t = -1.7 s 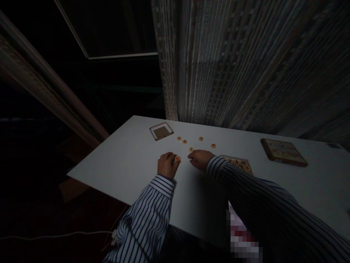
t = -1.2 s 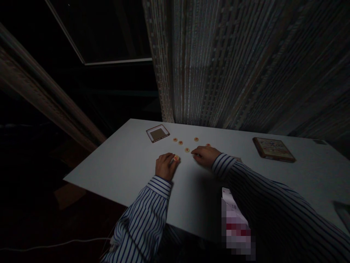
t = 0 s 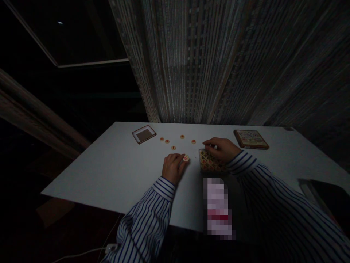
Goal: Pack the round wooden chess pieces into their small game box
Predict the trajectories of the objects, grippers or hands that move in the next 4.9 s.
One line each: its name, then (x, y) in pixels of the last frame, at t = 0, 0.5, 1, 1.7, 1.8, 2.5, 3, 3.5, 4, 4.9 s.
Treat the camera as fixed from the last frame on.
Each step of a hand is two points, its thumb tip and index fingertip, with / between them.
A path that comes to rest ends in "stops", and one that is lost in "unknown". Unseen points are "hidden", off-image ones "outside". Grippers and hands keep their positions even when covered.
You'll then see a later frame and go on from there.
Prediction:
round wooden chess piece with red character: (186, 158) (194, 158) (200, 158) (207, 148) stops
left hand: (187, 162)/(185, 155) (195, 161)/(195, 155) (200, 161)/(200, 154) (208, 151)/(207, 145) (209, 151)/(208, 144) (209, 156)/(210, 150) (206, 155)/(207, 148) (206, 151)/(207, 149) (207, 150)/(208, 148) (202, 150)/(204, 149)
right hand: (206, 147)/(202, 145) (213, 147)/(208, 145) (215, 147)/(210, 146) (220, 142)/(215, 142) (220, 141)/(216, 141) (213, 151)/(212, 151) (212, 149)/(211, 149) stops

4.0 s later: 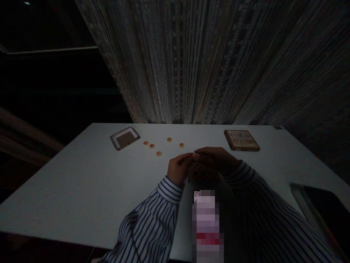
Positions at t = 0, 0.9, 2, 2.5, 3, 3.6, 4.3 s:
left hand: (194, 157)/(195, 155) (190, 157)/(191, 155) (187, 164)/(191, 160) stops
right hand: (197, 159)/(193, 156) (198, 157)/(196, 154) (207, 161)/(204, 157) (205, 164)/(204, 160) stops

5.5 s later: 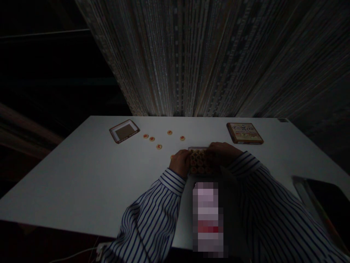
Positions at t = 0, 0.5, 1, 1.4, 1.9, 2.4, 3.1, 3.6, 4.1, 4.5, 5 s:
left hand: (188, 157)/(193, 154) (188, 157)/(192, 154) (189, 169)/(190, 161) (192, 175)/(191, 164) (189, 175)/(191, 166) (188, 175)/(191, 165) (190, 174)/(192, 165) (181, 166)/(183, 165) (157, 153)/(158, 152) (150, 143)/(151, 142) (153, 142)/(151, 139)
right hand: (208, 158)/(206, 155) (209, 156)/(207, 153) (223, 157)/(219, 152) (220, 164)/(216, 159) (218, 165)/(213, 159) (218, 165)/(213, 159) (220, 165)/(215, 159) (222, 156)/(220, 157) (192, 144)/(192, 146) (176, 140)/(173, 140) (167, 141)/(165, 141)

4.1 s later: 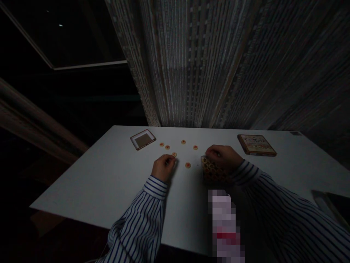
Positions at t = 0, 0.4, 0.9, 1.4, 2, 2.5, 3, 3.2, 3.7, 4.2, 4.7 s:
round wooden chess piece with red character: (167, 147) (167, 147) (168, 148) (168, 147) (170, 145) (176, 145) (186, 148) (191, 151) (199, 152) (205, 154) (205, 158)
left hand: (174, 160)/(174, 160) (167, 151)/(167, 150) (168, 150)/(166, 147) (168, 148)/(167, 148) (171, 147)/(169, 144) (177, 149)/(175, 144) (187, 153)/(184, 147) (191, 154)/(188, 149) (200, 156)/(196, 151) (205, 157)/(202, 151) (207, 160)/(203, 156)
right hand: (207, 153)/(207, 155) (191, 149)/(188, 149) (182, 149)/(180, 150) (182, 150)/(179, 150) (185, 148)/(182, 147) (194, 146)/(192, 146) (209, 148)/(207, 148) (215, 149)/(212, 149) (219, 150)/(217, 150) (219, 151)/(217, 152) (213, 155)/(213, 156)

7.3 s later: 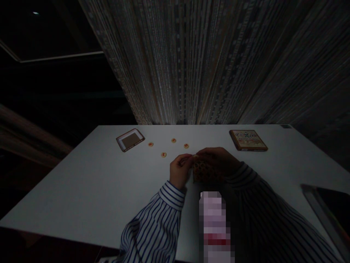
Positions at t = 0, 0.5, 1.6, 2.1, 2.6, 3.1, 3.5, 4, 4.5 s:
right hand: (198, 158)/(196, 158) (199, 157)/(197, 157) (199, 158)/(197, 155) (203, 161)/(202, 161) (203, 162)/(202, 161) (203, 162)/(202, 162) (203, 163)/(202, 163) stops

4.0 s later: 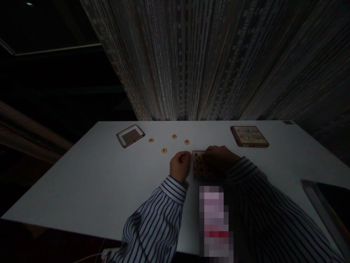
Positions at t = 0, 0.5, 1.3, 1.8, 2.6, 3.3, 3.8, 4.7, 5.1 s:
left hand: (189, 155)/(190, 154) (189, 155)/(190, 154) (190, 159)/(191, 158) (194, 172)/(192, 164) (195, 180)/(195, 168) stops
right hand: (206, 160)/(204, 160) (206, 159)/(204, 159) (217, 156)/(214, 154) (227, 161)/(222, 157) (223, 165)/(217, 160) stops

